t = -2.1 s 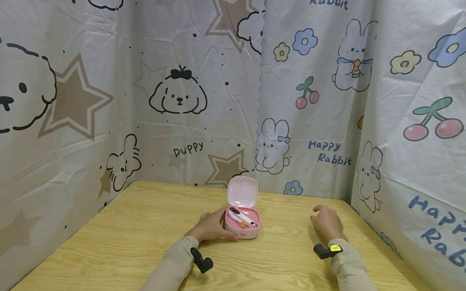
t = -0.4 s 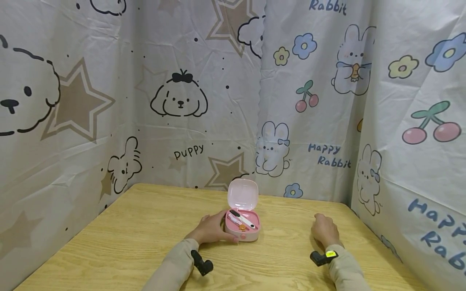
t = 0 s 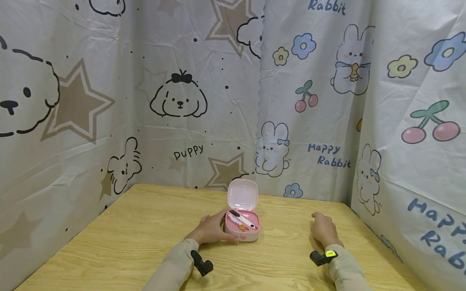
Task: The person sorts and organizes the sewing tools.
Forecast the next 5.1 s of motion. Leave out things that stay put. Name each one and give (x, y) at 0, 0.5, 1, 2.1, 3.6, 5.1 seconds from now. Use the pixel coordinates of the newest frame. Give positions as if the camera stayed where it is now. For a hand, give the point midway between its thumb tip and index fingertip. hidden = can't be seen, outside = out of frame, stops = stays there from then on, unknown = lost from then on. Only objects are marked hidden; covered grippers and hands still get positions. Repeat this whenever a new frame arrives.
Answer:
right hand: (312, 217) (310, 216) (304, 210) (292, 202) (247, 209) (240, 209)

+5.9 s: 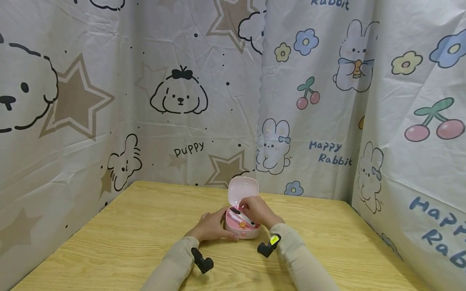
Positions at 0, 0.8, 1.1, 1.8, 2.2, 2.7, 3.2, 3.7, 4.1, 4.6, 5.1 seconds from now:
left hand: (236, 217) (236, 216) (232, 211) (222, 194) (226, 185) (230, 182) (227, 183) (228, 183) (230, 185) (231, 186) (233, 188)
right hand: (240, 207) (244, 205) (247, 200) (260, 193) (262, 185) (258, 182) (259, 182) (260, 182) (260, 182) (255, 183) (255, 186)

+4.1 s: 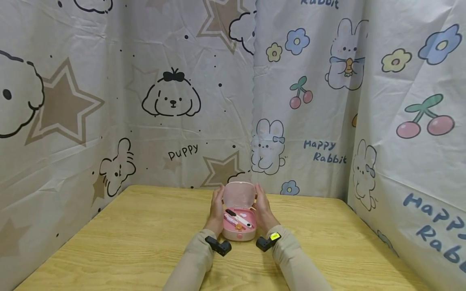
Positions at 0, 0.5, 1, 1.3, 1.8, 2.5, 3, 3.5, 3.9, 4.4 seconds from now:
left hand: (225, 187) (226, 188) (228, 190) (228, 191) (229, 191) (229, 198) (229, 201) (229, 204) (229, 206) (231, 209)
right hand: (255, 183) (250, 184) (250, 187) (250, 188) (249, 190) (249, 196) (249, 201) (249, 204) (248, 207) (247, 214)

